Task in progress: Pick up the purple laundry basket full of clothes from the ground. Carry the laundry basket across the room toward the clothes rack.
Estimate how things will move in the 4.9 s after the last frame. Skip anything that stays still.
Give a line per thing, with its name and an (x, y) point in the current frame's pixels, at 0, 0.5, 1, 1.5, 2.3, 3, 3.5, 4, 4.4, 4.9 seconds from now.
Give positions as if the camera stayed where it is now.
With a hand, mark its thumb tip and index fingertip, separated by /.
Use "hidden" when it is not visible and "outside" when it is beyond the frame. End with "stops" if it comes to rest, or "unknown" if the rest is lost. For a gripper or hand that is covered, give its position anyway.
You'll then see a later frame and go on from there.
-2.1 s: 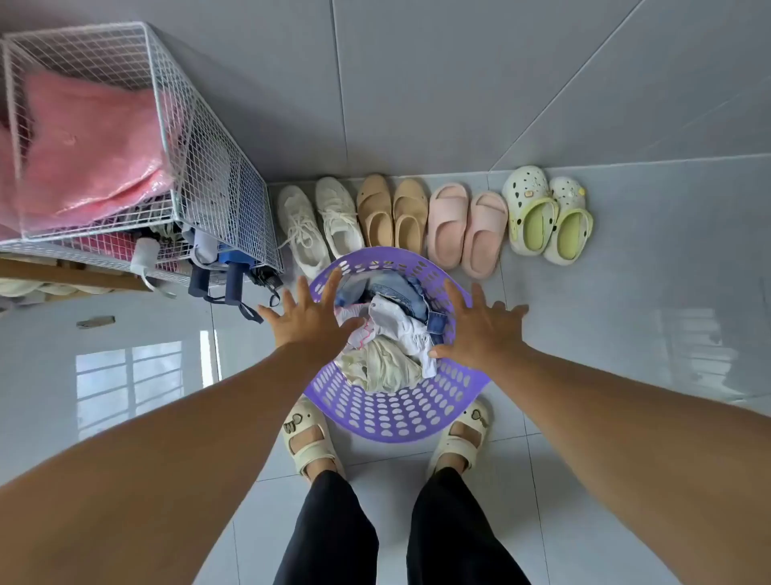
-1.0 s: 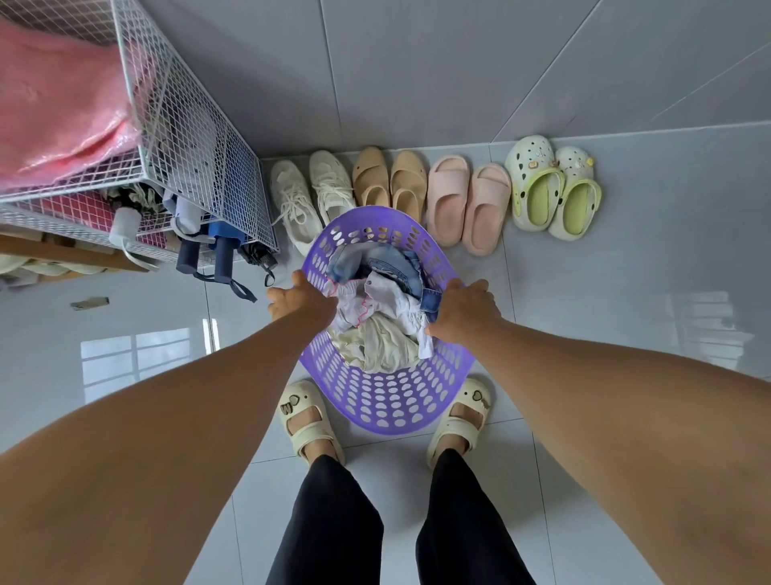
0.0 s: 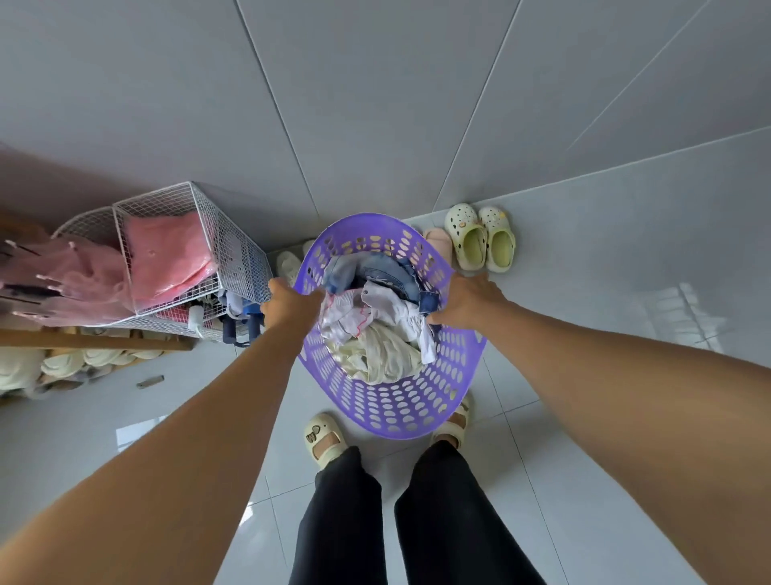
purple laundry basket of clothes: (384, 326) (446, 343) (557, 344) (649, 468) outside outside outside hidden hidden hidden
left hand: (321, 288)/(287, 283) (346, 248)/(332, 266) (452, 187)/(443, 213) (625, 260)/(591, 282) outside outside unknown
right hand: (423, 319)/(451, 290) (482, 302)/(518, 291) (590, 305)/(667, 317) (708, 446)/(734, 455) outside outside unknown

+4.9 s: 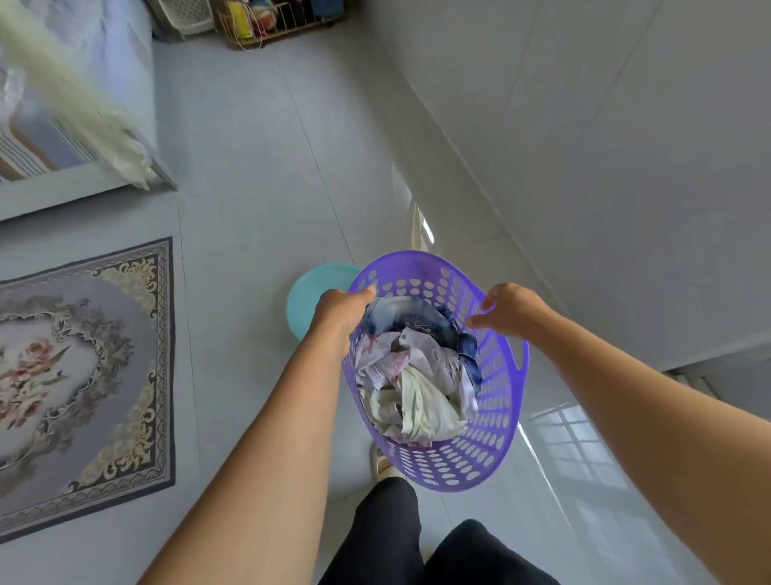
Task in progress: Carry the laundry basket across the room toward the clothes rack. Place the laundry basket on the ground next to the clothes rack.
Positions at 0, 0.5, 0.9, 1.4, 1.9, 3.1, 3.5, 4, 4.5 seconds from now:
purple laundry basket of clothes: (431, 370) (453, 233) (467, 164) (422, 101) (398, 32) outside outside outside outside
left hand: (374, 282)/(365, 302) (409, 155)/(395, 181) (418, 100)/(404, 128) (387, 44)/(374, 73) outside/(356, 9) outside outside outside outside
right hand: (466, 318)/(490, 317) (488, 195)/(505, 199) (491, 125)/(505, 124) (441, 67)/(457, 73) (414, 6)/(427, 12) outside outside outside outside

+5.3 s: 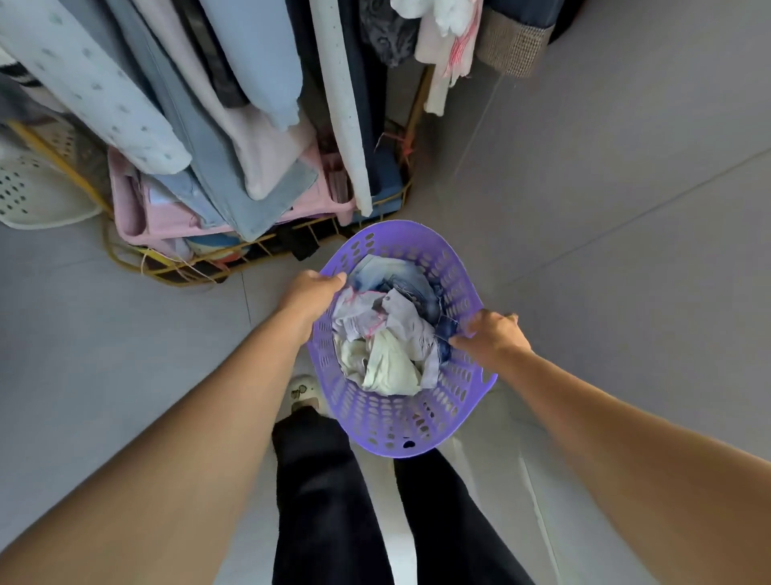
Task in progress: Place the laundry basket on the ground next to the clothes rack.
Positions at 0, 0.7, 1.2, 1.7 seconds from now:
purple laundry basket of clothes: (396, 339) (391, 292) (398, 275) (403, 268)
left hand: (346, 269)/(339, 283) (373, 251)/(366, 260) (379, 239)/(373, 245) (382, 238)/(369, 234)
right hand: (450, 332)/(473, 328) (422, 296)/(445, 295) (426, 278)/(450, 278) (430, 275)/(455, 271)

